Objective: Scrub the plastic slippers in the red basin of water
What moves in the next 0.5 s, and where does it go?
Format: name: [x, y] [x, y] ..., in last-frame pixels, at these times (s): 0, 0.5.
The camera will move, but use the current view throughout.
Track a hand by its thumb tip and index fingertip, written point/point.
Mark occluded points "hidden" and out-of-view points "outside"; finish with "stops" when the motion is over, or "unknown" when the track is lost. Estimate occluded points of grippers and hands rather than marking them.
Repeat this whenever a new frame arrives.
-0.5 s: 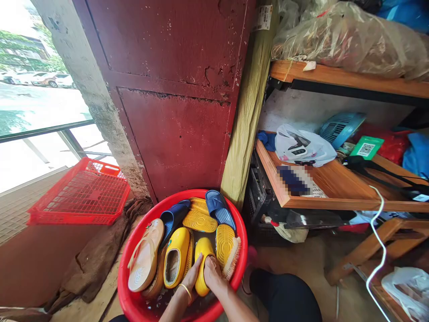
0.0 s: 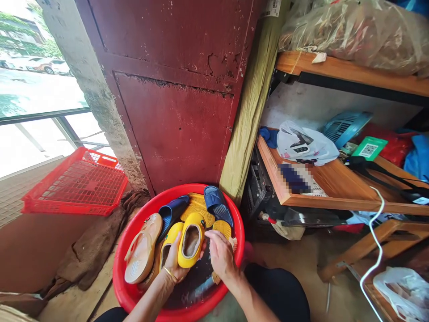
right hand: [213, 241]/[202, 234] [208, 286]/[200, 284]

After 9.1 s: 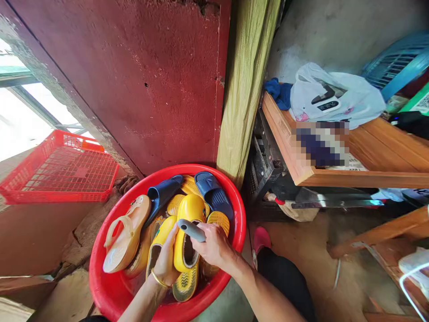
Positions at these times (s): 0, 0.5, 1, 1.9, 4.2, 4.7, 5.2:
scrub brush with blue handle: [200, 236] [231, 225] [227, 230] [214, 233] [196, 232] [186, 249] [202, 240]
yellow fleece-lined clog: [189, 231] [187, 236] [187, 236] hidden hidden [143, 226] [161, 226]
right hand: [194, 239]/[196, 243] [224, 212]/[224, 211] [218, 218]/[219, 212] [206, 244]/[207, 235] [196, 239]/[183, 222] [195, 261]/[185, 245] [205, 250]/[197, 234]

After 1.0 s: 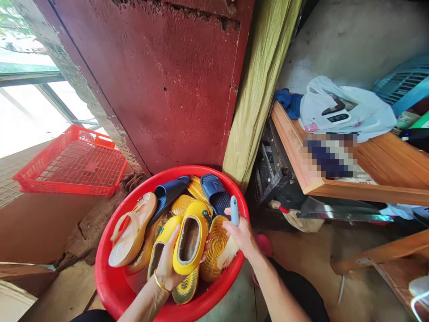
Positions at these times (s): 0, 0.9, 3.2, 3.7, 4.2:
scrub brush with blue handle: [231, 234] [219, 236] [201, 233] [191, 250] [207, 242]
yellow fleece-lined clog: [192, 237] hidden hidden [150, 223] [168, 225]
right hand: [223, 221]/[223, 215] [211, 246]/[212, 237] [200, 240]/[188, 223] [199, 263]/[190, 245] [210, 252]/[202, 235]

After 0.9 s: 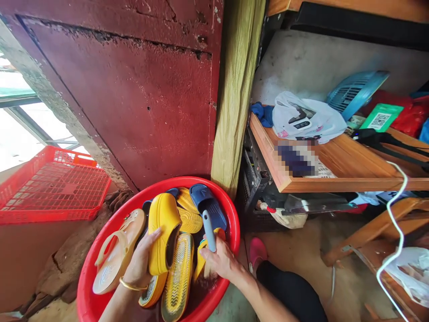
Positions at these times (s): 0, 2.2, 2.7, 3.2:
scrub brush with blue handle: [210, 243] [192, 243] [183, 261] [198, 250]
yellow fleece-lined clog: hidden hidden [139, 239] [158, 239]
right hand: [202, 254]/[203, 245] [192, 250]/[179, 234] [191, 272]/[181, 256] [201, 260]/[193, 244]

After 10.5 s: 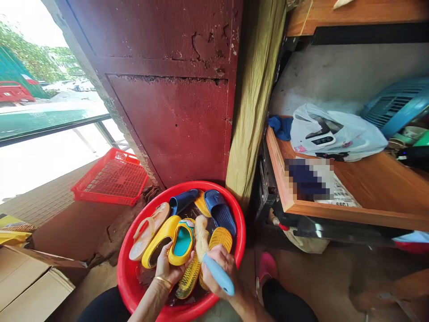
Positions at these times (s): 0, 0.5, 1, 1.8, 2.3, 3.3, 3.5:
scrub brush with blue handle: [209, 255] [197, 259] [229, 234] [229, 235] [226, 236] [202, 264] [219, 236]
yellow cartoon slipper with teal insole: [182, 241] [183, 231] [186, 227] [191, 234] [190, 232] hidden hidden
yellow slipper with pale-edged treaded sole: [189, 276] [189, 276] [189, 276] [189, 276] [198, 245] [191, 249] [189, 249]
left hand: [179, 243]/[186, 237] [184, 235]/[191, 234] [186, 233]/[179, 225] [205, 263]/[197, 258] [191, 262]/[190, 253] unknown
right hand: [205, 267]/[201, 267] [198, 269]/[197, 270] [227, 237]/[228, 237] [223, 247]/[223, 239] [221, 249]/[218, 243] [205, 271]/[199, 259] [216, 251]/[210, 242]

